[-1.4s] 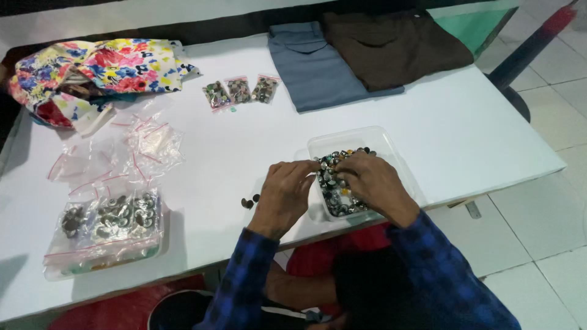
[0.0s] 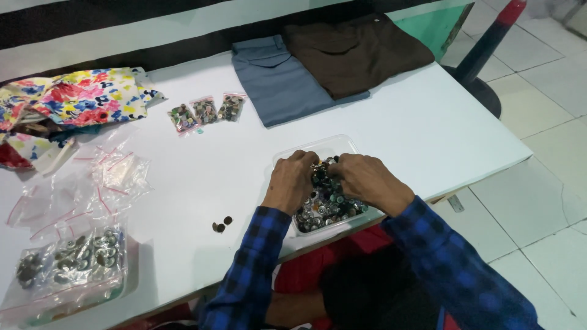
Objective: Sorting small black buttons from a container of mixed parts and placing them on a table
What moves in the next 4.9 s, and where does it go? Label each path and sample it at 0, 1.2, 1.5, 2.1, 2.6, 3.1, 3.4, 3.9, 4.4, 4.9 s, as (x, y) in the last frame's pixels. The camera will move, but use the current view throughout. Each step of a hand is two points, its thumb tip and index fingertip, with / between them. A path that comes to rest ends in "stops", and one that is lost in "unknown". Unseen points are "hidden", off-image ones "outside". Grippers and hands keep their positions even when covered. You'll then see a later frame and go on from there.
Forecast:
left hand: (310, 169)/(317, 163) (296, 172)/(309, 155) (294, 172)/(309, 154) (300, 168)/(312, 159) (300, 170)/(311, 158) (310, 175)/(313, 161) stops
right hand: (345, 175)/(332, 176) (323, 178)/(319, 175) (329, 174)/(326, 171) (343, 176)/(342, 173) (331, 163)/(330, 162) (325, 167)/(326, 171) (324, 172)/(314, 161) stops

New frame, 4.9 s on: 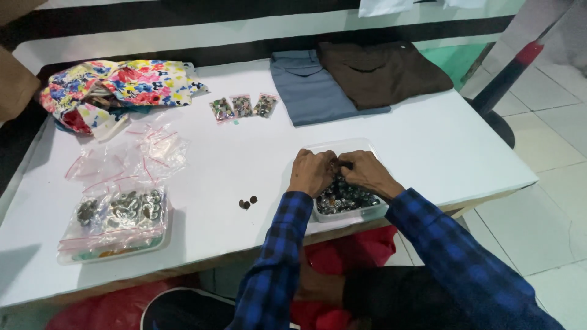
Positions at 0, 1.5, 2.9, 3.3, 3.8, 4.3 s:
small dark button: hidden hidden hidden (311, 158) (313, 159) (233, 205)
small dark button: hidden hidden hidden (318, 158) (320, 158) (251, 211)
left hand: (330, 169)/(334, 160) (330, 170)/(333, 164) (327, 165)/(334, 161) (315, 157)/(311, 155) (313, 157)/(314, 151) (233, 209)/(231, 207)
right hand: (340, 169)/(334, 159) (342, 168)/(335, 164) (339, 163)/(331, 155) (321, 160)/(317, 152) (322, 160)/(321, 156) (266, 217)/(249, 206)

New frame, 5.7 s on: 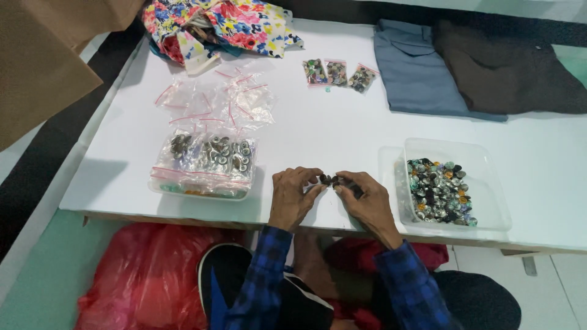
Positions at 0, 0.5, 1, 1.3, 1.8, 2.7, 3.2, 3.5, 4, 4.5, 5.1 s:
left hand: (326, 188)/(322, 175) (326, 188)/(323, 176) (326, 188)/(324, 176) (326, 189)/(324, 175) (321, 188)/(323, 174) (322, 187)/(324, 172) (415, 184)/(419, 171) (420, 178)/(433, 175) (430, 179)/(438, 167) (439, 184)/(448, 174) (432, 179)/(439, 179)
right hand: (337, 188)/(338, 174) (337, 187)/(337, 172) (337, 188)/(337, 172) (339, 189)/(339, 173) (339, 188)/(338, 174) (340, 186)/(341, 174) (439, 187)/(438, 181) (446, 187)/(434, 183) (459, 175)/(448, 172) (457, 179)/(448, 165) (469, 191)/(454, 176)

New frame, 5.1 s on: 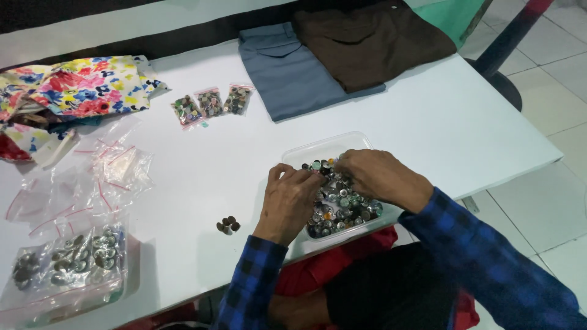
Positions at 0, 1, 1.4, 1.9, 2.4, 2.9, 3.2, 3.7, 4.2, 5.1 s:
small dark button: hidden hidden hidden (292, 217) (231, 241) (228, 235) stops
left hand: (317, 186)/(323, 182) (315, 182)/(316, 178) (315, 182)/(319, 177) (291, 218)/(292, 217) (218, 252)/(217, 251) (220, 245)/(213, 238) (222, 243)/(209, 226) (223, 240)/(216, 224) stops
right hand: (354, 183)/(339, 171) (330, 184)/(326, 172) (332, 177)/(325, 168) (305, 219)/(293, 213) (237, 240)/(234, 237) (235, 238)/(232, 224) (234, 236)/(228, 212) (231, 235)/(228, 216) (234, 235)/(229, 213) (231, 236)/(226, 218)

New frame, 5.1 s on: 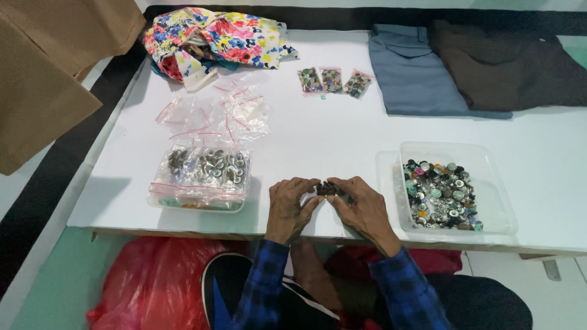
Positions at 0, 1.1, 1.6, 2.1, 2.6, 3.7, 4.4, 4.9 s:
left hand: (322, 199)/(319, 183) (322, 199)/(319, 183) (321, 200)/(318, 183) (320, 197)/(317, 183) (419, 187)/(431, 183) (443, 194)/(440, 188) (421, 187)/(439, 171) (410, 192)/(434, 174)
right hand: (331, 197)/(330, 181) (330, 197)/(333, 180) (334, 200)/(340, 178) (337, 204)/(342, 189) (455, 201)/(441, 187) (452, 181)/(445, 187) (456, 211)/(454, 200) (466, 209)/(459, 197)

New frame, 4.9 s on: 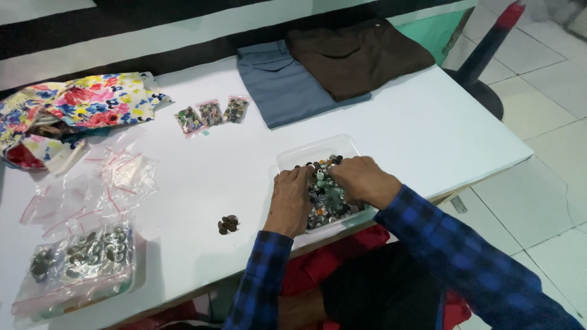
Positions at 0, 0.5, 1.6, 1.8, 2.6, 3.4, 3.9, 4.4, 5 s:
small dark button: hidden hidden hidden hidden (272, 203) (223, 234) (223, 233) hidden hidden
left hand: (301, 196)/(314, 174) (302, 199)/(315, 171) (312, 187)/(316, 180) (314, 188)/(317, 182) (274, 208)/(271, 200) (225, 240)/(217, 226) (222, 241)/(211, 226) (174, 243)/(162, 222) (182, 243)/(172, 217)
right hand: (349, 194)/(342, 185) (337, 195)/(325, 183) (342, 195)/(338, 188) (344, 187)/(335, 183) (281, 200)/(270, 194) (229, 234)/(227, 220) (227, 229)/(229, 211) (157, 210)/(150, 200) (173, 199)/(165, 198)

